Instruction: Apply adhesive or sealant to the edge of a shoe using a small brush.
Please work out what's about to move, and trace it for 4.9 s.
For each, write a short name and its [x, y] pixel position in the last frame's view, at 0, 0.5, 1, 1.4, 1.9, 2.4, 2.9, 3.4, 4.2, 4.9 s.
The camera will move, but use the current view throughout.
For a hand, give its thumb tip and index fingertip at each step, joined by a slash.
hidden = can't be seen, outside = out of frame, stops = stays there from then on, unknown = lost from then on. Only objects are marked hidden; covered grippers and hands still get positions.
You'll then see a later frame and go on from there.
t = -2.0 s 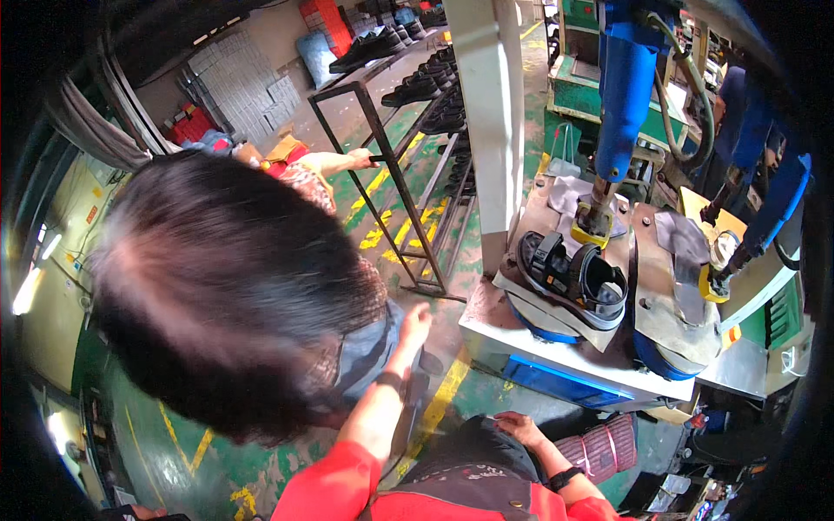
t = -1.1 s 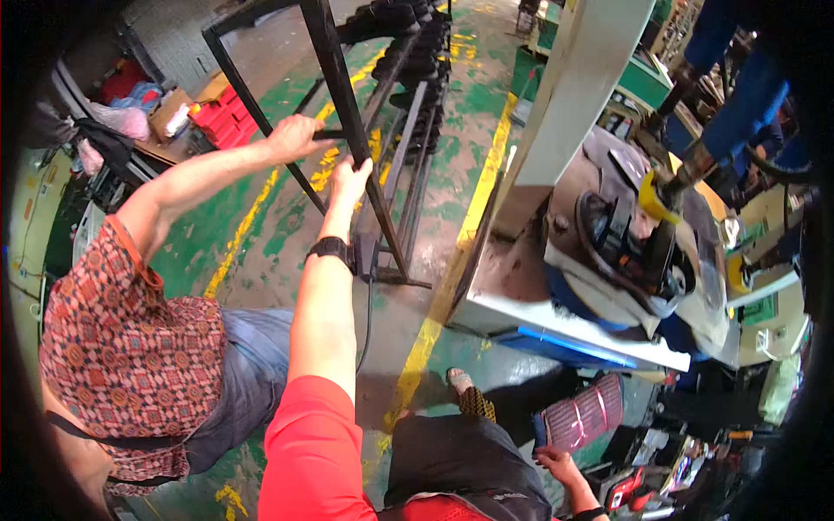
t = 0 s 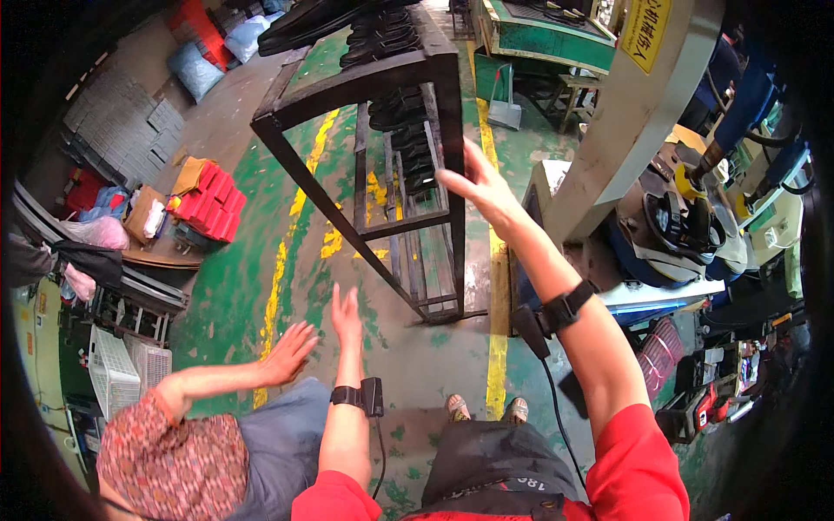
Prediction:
black metal shoe rack: [397, 163] [408, 177] [430, 221] [467, 355] [497, 479] outside outside outside outside outside
left hand: [357, 295]/[337, 284] [385, 243]/[381, 237] [384, 346]/[380, 351] [420, 464]/[415, 465] outside outside outside outside unknown
right hand: [445, 179]/[454, 152] [448, 185]/[452, 168] [463, 332]/[481, 313] [508, 492]/[527, 479] outside outside unknown

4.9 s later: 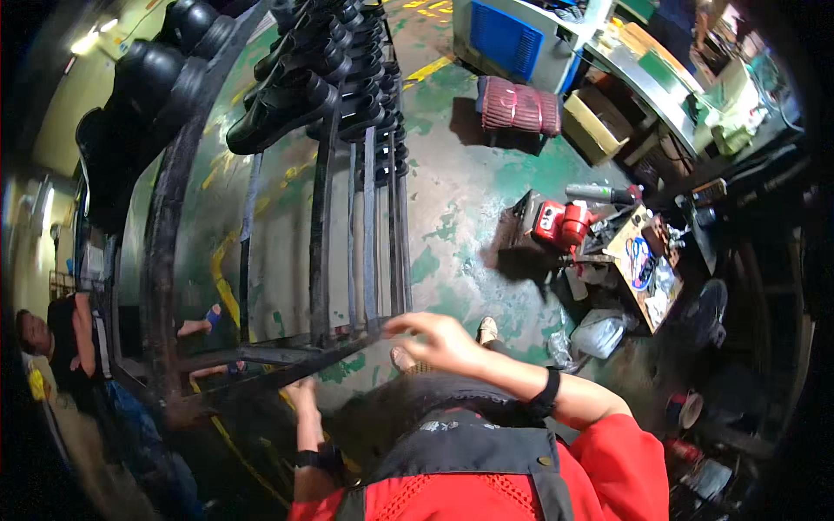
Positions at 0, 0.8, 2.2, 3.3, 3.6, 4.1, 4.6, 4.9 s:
black metal shoe rack: [293, 169] [295, 161] [295, 161] [295, 161] [295, 161] [330, 149] [331, 166] [305, 186]
left hand: [310, 375]/[304, 367] [428, 150]/[425, 146] [409, 14]/[401, 14] outside [378, 27]/[374, 32] [347, 59]/[341, 58] [336, 121]/[329, 125] [296, 174]/[303, 167]
right hand: [401, 346]/[392, 322] [446, 147]/[441, 145] [419, 6]/[418, 4] outside outside outside outside outside

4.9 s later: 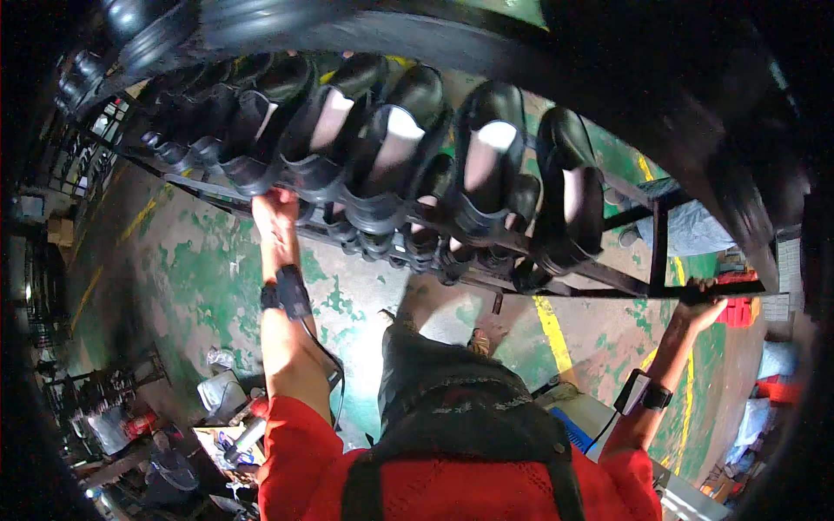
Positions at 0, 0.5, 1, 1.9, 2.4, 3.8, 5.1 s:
black metal shoe rack: [339, 169] [292, 145] [280, 175] [271, 263] [307, 239] stops
left hand: [257, 174]/[265, 182] [205, 163]/[206, 159] [206, 187]/[211, 191] [262, 320]/[275, 320] [366, 408]/[374, 398] [413, 426]/[417, 424] [354, 400]/[355, 396]
right hand: [723, 290]/[712, 289] [682, 171]/[658, 163] [687, 163]/[667, 151] [668, 114]/[668, 110] [641, 82]/[621, 68] [412, 181]/[419, 187] [479, 299]/[476, 295]

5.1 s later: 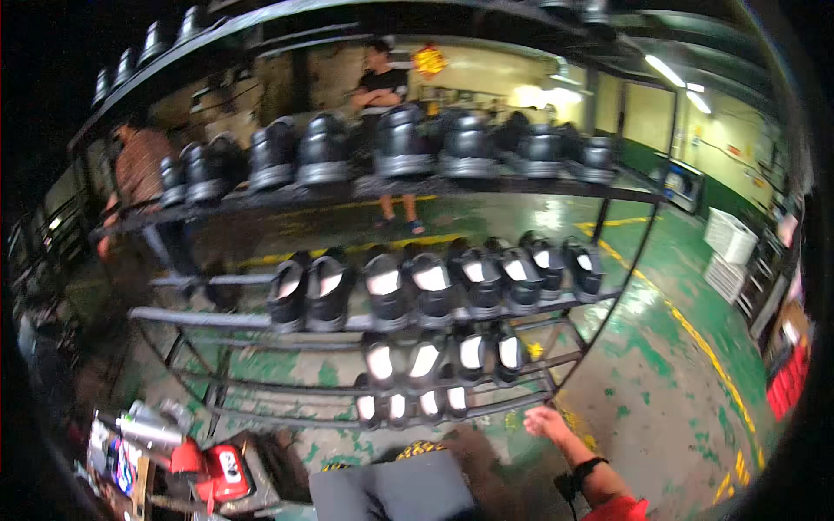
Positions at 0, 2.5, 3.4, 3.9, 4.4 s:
black leather slip-on shoe: hidden [275, 469] [231, 430] [240, 430] [231, 420]
left hand: outside [230, 496]/[242, 484] [205, 466]/[217, 455] [230, 469]/[240, 461] [237, 456]/[243, 447]
right hand: [532, 417]/[527, 416] [320, 456]/[314, 435] [251, 406]/[250, 393] [244, 419]/[234, 391] [226, 417]/[202, 394]

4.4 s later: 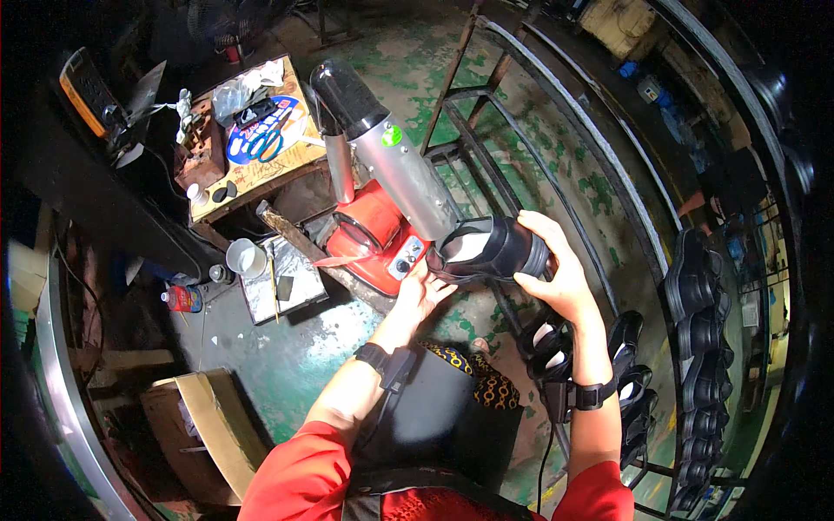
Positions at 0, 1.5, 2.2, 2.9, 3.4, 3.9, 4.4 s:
black leather slip-on shoe: [487, 250] [486, 273] [463, 314] [484, 391] [521, 384] [520, 381] [512, 378]
small dark rectangular pad: [284, 288] [284, 288] [284, 288] [284, 288] [284, 288] [285, 286] [357, 308]
left hand: [423, 258]/[439, 255] [415, 275]/[411, 247] [389, 311]/[382, 275] [445, 327]/[441, 312] [376, 325]/[382, 319] [288, 290]/[279, 290] [348, 315]/[339, 304]
right hand: [522, 280]/[524, 222] [562, 316]/[561, 276] [537, 350]/[540, 326] [500, 415]/[496, 399] [541, 384]/[543, 392] [551, 381]/[546, 378] [542, 371]/[526, 364]

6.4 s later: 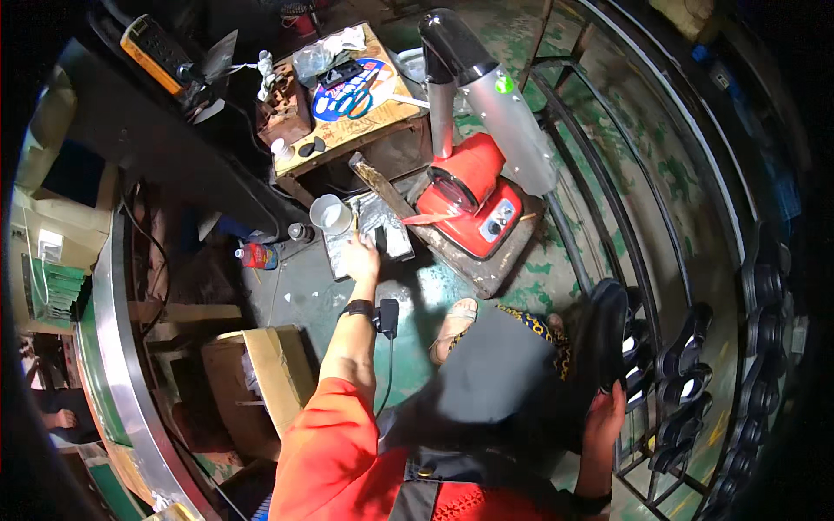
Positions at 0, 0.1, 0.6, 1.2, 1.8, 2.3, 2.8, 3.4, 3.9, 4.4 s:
black leather slip-on shoe: [599, 354] [602, 356] [586, 343] [596, 371] [565, 396] [560, 403] [558, 399] [587, 411] [561, 395] [625, 432]
small wooden-handled brush: [356, 232] [357, 234] [408, 309] [532, 419] [530, 471] [546, 464] [437, 381] [539, 369] [531, 348] [563, 388]
left hand: [366, 241]/[354, 236] [359, 247]/[348, 247] [434, 296]/[440, 297] [548, 397]/[559, 388] [535, 447]/[544, 441] [556, 452]/[568, 444] [457, 360]/[459, 358] [557, 368]/[560, 327] [541, 320]/[527, 340] [585, 345]/[571, 364]
right hand: [617, 384]/[614, 374] [617, 387]/[616, 380] [590, 385]/[590, 389] [599, 398]/[599, 381] [532, 429]/[543, 424] [518, 438]/[531, 420] [528, 429]/[547, 410] [551, 448]/[572, 436] [622, 520]/[664, 492] [614, 498]/[670, 465]

